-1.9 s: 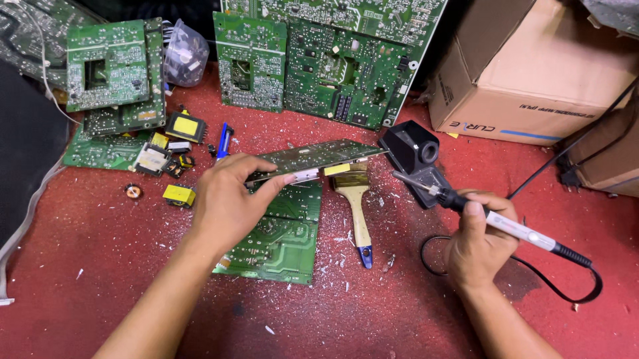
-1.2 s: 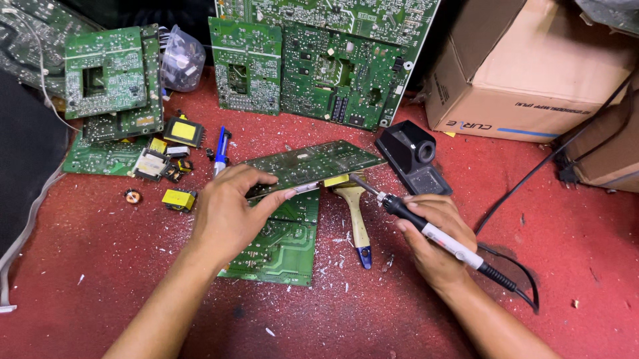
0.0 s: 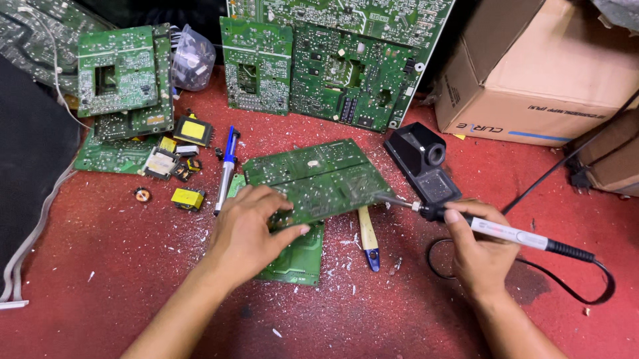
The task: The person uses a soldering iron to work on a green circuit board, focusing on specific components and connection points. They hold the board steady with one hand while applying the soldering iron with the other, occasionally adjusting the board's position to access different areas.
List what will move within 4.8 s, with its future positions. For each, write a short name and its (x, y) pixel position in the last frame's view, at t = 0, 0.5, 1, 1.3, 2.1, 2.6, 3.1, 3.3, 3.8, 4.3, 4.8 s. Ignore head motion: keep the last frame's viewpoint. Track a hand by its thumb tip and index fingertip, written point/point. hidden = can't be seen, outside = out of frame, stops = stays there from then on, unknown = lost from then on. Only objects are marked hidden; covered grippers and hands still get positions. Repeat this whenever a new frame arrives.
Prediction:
soldering iron: (481, 225) (444, 230) (439, 231) (447, 231) (452, 228) (449, 226) (447, 231) (446, 233) (441, 256) stops
left hand: (302, 230)/(291, 209) (294, 243)/(289, 218) (291, 245)/(289, 222) (299, 254)/(292, 228) (301, 255)/(291, 229) (298, 231)/(277, 199) (286, 224)/(264, 203) (301, 214)/(268, 201) (302, 205)/(268, 195) (306, 206)/(272, 194) (307, 207)/(273, 196)
right hand: (447, 212)/(450, 208) (413, 220)/(415, 214) (407, 221)/(410, 216) (417, 221)/(420, 218) (423, 216)/(424, 217) (416, 218)/(417, 215) (411, 225)/(412, 223) (410, 227)/(411, 223) (411, 253)/(411, 235) stops

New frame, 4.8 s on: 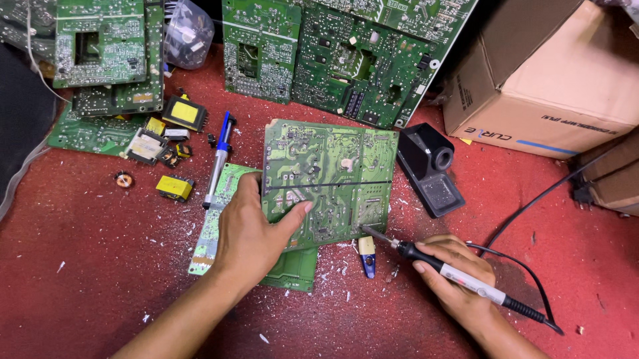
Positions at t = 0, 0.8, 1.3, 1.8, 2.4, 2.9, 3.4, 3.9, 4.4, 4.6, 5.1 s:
green circuit board with black stripe: (327, 185) (330, 184) (332, 182) (330, 184) (337, 188) (349, 193) (343, 192) (336, 189) (349, 193) stops
soldering iron: (447, 272) (445, 275) (444, 275) (458, 254) (459, 253) (464, 241) (459, 230) (452, 224) (463, 229) (462, 244) (459, 257)
left hand: (306, 206)/(270, 191) (302, 199)/(276, 192) (306, 196)/(281, 191) (296, 198)/(273, 185) (303, 206)/(279, 183) (314, 217)/(288, 181) (309, 216)/(284, 182) (300, 207)/(274, 179) (316, 214)/(290, 180) (317, 218)/(289, 182) (320, 219)/(290, 183)
right hand: (416, 264)/(418, 247) (412, 268)/(413, 250) (410, 267)/(411, 249) (425, 248)/(423, 232) (427, 245)/(424, 232) (433, 235)/(429, 226) (434, 224)/(426, 220) (429, 218)/(422, 216) (425, 233)/(426, 220) (422, 241)/(427, 227) (420, 248)/(425, 233)

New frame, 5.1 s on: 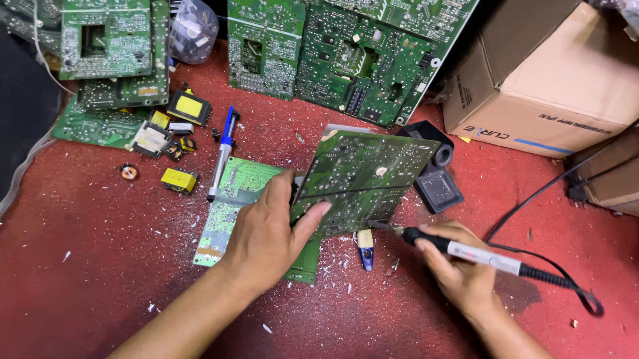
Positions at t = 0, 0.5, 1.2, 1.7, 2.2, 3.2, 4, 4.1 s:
green circuit board with black stripe: (356, 186) (328, 176) (347, 182) (326, 182) stops
soldering iron: (458, 250) (452, 229) (460, 230) (451, 224) (455, 227) (455, 224) (455, 219) (449, 226)
left hand: (324, 211)/(295, 176) (298, 189)/(266, 184) (314, 205)/(290, 184) (294, 194)/(271, 189) (284, 194)/(266, 198) (288, 199)/(267, 207) (286, 198)/(266, 206) (286, 195)/(265, 203)
right hand: (421, 242)/(426, 228) (415, 225)/(417, 215) (425, 225)/(425, 217) (419, 221)/(417, 214) (427, 218)/(423, 211) (427, 215)/(423, 209) (429, 212)/(425, 205) (423, 217)/(419, 210)

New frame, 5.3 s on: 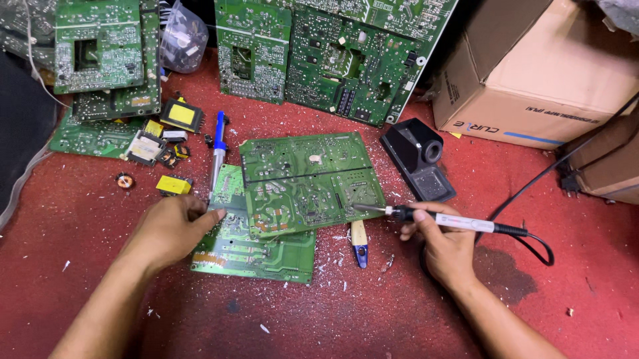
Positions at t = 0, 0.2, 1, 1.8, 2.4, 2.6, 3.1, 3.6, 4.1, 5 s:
soldering iron: (441, 219) (445, 215) (445, 220) (441, 226) (441, 227) (442, 228) (443, 229) (440, 232) (436, 237) (438, 226)
left hand: (220, 215)/(205, 214) (217, 211)/(198, 207) (282, 216)/(299, 201) (293, 247)/(295, 231) (282, 214)/(258, 180) (259, 188)/(220, 176) (268, 204)/(236, 174) (271, 208)/(238, 176) stops
right hand: (416, 211)/(413, 203) (419, 208)/(416, 200) (422, 212)/(419, 203) (413, 222)/(411, 209) (413, 222)/(412, 211) (415, 221)/(414, 211) (406, 228)/(407, 218) (407, 228)/(406, 219) (403, 231)/(402, 223) (411, 219)/(407, 212)

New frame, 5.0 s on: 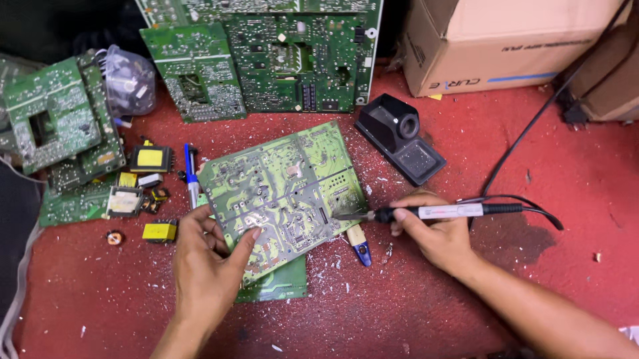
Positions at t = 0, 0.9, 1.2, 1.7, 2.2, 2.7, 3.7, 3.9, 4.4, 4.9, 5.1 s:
soldering iron: (427, 211) (425, 207) (422, 208) (421, 208) (422, 204) (425, 202) (420, 211) (421, 210) (427, 197) (423, 200) (422, 199)
right hand: (398, 210)/(394, 203) (395, 207)/(393, 201) (393, 209)/(390, 202) (393, 207)/(391, 200) (394, 204)/(391, 196) (394, 203)/(390, 196) (389, 210)/(384, 201) (390, 209)/(385, 200) (403, 194)/(396, 191) (397, 198)/(390, 195) (396, 198)/(389, 194)

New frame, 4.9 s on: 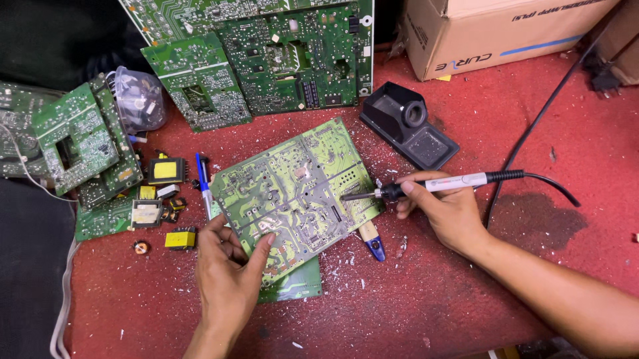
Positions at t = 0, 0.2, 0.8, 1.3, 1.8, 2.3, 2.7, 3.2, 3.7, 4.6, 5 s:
left hand: (270, 239)/(225, 219) (271, 240)/(226, 218) (274, 239)/(231, 221) (271, 239)/(231, 226) stops
right hand: (406, 186)/(399, 183) (405, 186)/(397, 182) (408, 188)/(403, 184) (407, 198)/(401, 186) (404, 200)/(398, 189) (409, 197)/(403, 186) (405, 198)/(398, 187) (410, 191)/(404, 184) (408, 188)/(404, 182) (411, 183)/(406, 180) (411, 183)/(406, 179)

